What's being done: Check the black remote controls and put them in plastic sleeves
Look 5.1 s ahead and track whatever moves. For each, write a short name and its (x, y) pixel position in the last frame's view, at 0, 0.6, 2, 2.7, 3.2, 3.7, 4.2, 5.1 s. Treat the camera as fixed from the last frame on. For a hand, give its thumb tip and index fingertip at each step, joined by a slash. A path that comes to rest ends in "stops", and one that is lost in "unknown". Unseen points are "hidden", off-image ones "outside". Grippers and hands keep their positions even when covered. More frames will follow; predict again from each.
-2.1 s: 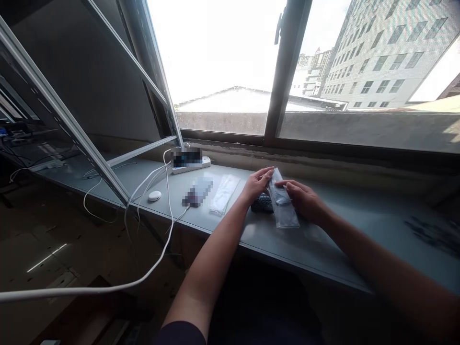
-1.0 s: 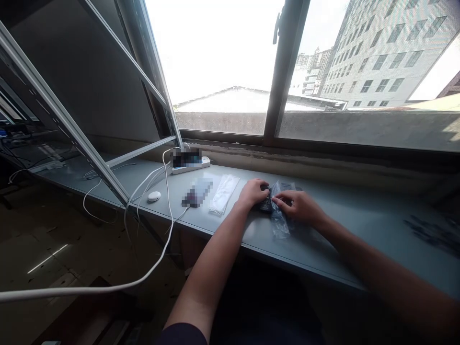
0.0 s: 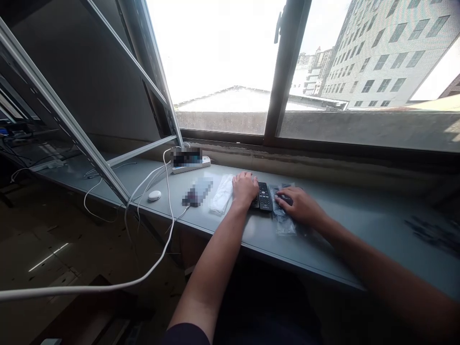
clear plastic sleeve: (223, 195) (223, 195) (260, 173) (262, 179) (261, 176) (263, 175) stops
left hand: (256, 176)/(254, 176) (255, 177)/(244, 182) (245, 165)/(243, 158) (252, 162)/(254, 160) (263, 173)/(268, 171) (266, 171)/(265, 169) (268, 171)/(265, 172) (272, 174)/(266, 171)
right hand: (277, 199)/(274, 196) (277, 198)/(275, 196) (276, 197)/(276, 188) (286, 188)/(280, 186) (286, 188)/(279, 185) (285, 187)/(280, 179) (282, 191)/(275, 184) (280, 194)/(271, 184)

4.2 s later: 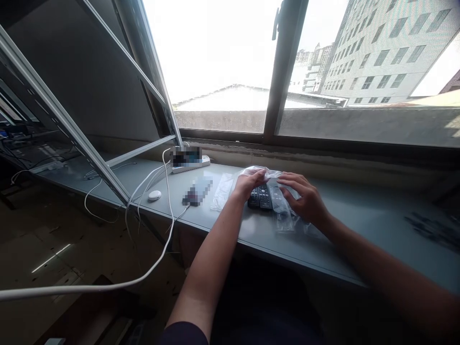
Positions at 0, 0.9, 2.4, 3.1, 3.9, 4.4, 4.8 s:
clear plastic sleeve: (262, 173) (260, 171) (262, 171) (264, 174) (255, 170) (249, 168) (246, 168)
left hand: (267, 169)/(265, 171) (271, 172)/(265, 170) (273, 172)/(267, 171) (254, 167)/(256, 168) (250, 157)/(255, 158) (247, 158)/(251, 160) (241, 157)/(246, 160)

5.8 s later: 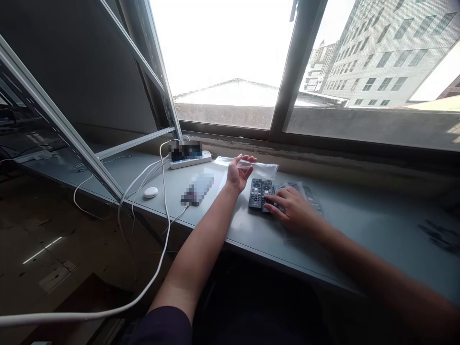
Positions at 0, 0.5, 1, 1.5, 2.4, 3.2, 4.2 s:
black remote control: (268, 196) (268, 196) (279, 194) (299, 176) (297, 186) (300, 185) (296, 185)
left hand: (242, 154)/(247, 156) (241, 155)/(245, 156) (238, 154)/(243, 154) (234, 160)/(242, 152) stops
right hand: (266, 205)/(262, 198) (260, 210)/(262, 203) (279, 194)/(276, 194) (301, 182)/(301, 178) (302, 179)/(293, 181) (301, 181)/(289, 179) (300, 179)/(288, 178)

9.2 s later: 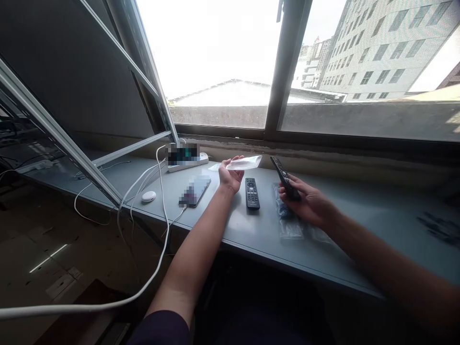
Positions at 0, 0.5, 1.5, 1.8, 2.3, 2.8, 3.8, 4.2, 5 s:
clear plastic sleeve: (237, 164) (238, 164) (239, 161) (239, 160) (238, 162) (239, 162) (233, 163) (235, 164) (246, 164)
black remote control: (286, 179) (290, 183) (277, 177) (276, 196) (282, 191) (283, 191) (283, 173) (281, 178) (278, 183)
right hand: (288, 183)/(287, 175) (280, 189)/(281, 181) (277, 194)/(276, 185) (279, 194)/(277, 185) (280, 194)/(280, 184) (280, 196)/(277, 185) (291, 178)/(289, 174) (286, 181)/(285, 179) (281, 184)/(282, 183)

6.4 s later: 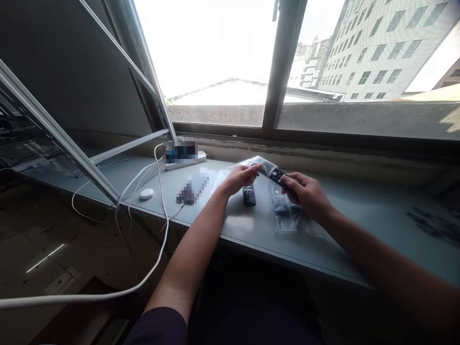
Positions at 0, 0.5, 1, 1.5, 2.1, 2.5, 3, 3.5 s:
clear plastic sleeve: (248, 164) (245, 162) (244, 157) (239, 155) (243, 159) (241, 162) (239, 163) (234, 162)
black remote control: (277, 175) (271, 174) (267, 172) (262, 167) (260, 168) (254, 166) (248, 165) (242, 165)
left hand: (263, 165)/(255, 176) (270, 175)/(259, 185) (269, 175)/(259, 185) (265, 169)/(256, 179) (265, 167)/(264, 176) (257, 161)/(258, 164) (260, 164)/(261, 166) (261, 166)/(261, 168)
right hand: (282, 177)/(282, 182) (278, 179)/(277, 175) (278, 179)/(275, 174) (279, 180)/(279, 180) (279, 179)/(279, 181) (282, 176)/(281, 172) (278, 180)/(273, 175) (274, 191)/(265, 185)

